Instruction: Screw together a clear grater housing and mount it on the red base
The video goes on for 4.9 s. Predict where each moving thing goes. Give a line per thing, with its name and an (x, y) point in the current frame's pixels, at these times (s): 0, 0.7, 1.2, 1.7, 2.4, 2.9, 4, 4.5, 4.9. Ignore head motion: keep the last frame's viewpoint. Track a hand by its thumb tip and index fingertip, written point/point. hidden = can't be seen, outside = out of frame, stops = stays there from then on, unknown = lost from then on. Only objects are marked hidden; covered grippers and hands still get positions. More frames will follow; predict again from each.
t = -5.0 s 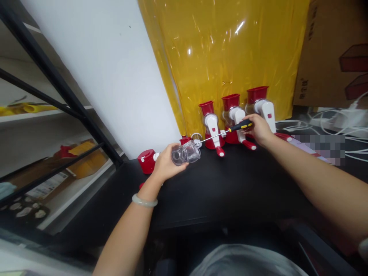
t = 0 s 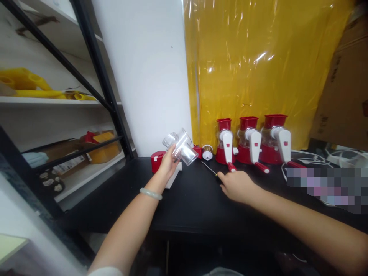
clear plastic grater housing: (181, 147) (183, 142) (203, 141) (207, 143) (204, 151) (204, 151) (202, 150) (187, 140) (192, 144)
black and yellow screwdriver: (217, 176) (183, 184) stops
red grater base with white knob: (158, 162) (158, 162) (162, 160) (206, 173) (206, 175) (206, 177) (205, 178) (197, 170) (198, 175)
metal grater drum: (207, 153) (207, 153) (207, 153) (207, 153) (207, 153) (207, 153) (207, 153) (207, 153) (215, 145)
left hand: (176, 144)/(177, 147) (183, 148)/(182, 150) (168, 162)/(155, 154) (208, 177)/(202, 156) (211, 181)/(205, 160) (210, 170)/(203, 163) (210, 169)/(200, 155) (197, 158)/(193, 151) (199, 162)/(195, 152)
right hand: (223, 184)/(222, 179) (195, 137)/(203, 134) (206, 118)/(214, 111) (200, 118)/(205, 111) (194, 131)/(194, 130) (193, 132)/(198, 134) unknown

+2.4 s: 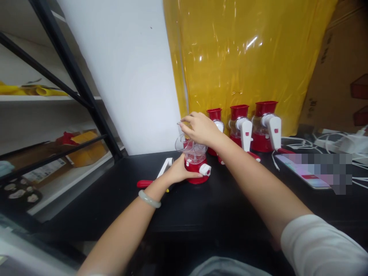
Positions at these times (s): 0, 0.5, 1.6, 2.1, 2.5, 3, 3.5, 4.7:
clear plastic grater housing: (193, 146) (194, 146) (192, 145) (174, 136) (181, 139) (187, 140) (190, 143) (195, 144)
red grater base with white knob: (197, 170) (197, 172) (196, 173) (187, 166) (190, 170) (194, 171) (197, 176) (197, 176)
metal grater drum: (199, 146) (199, 146) (199, 146) (199, 146) (206, 137) (219, 120) (218, 139) (205, 149)
left hand: (202, 176)/(196, 154) (200, 165)/(194, 158) (200, 164)/(190, 150) (186, 154)/(182, 146) (189, 158)/(184, 148) (193, 161)/(188, 148) (197, 167)/(191, 152) (174, 150)/(173, 149)

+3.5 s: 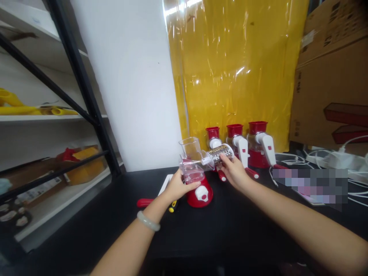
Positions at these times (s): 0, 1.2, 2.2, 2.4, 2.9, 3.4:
metal grater drum: (219, 156) (207, 165) (205, 164) (205, 165) (205, 165) (206, 161)
left hand: (200, 183)/(193, 167) (177, 166)/(177, 165) (186, 170)/(183, 159) (186, 170)/(185, 159) (192, 178)/(187, 158) (189, 172)/(184, 156)
right hand: (220, 154)/(220, 153) (216, 159)/(216, 164) (215, 158)/(218, 164) stops

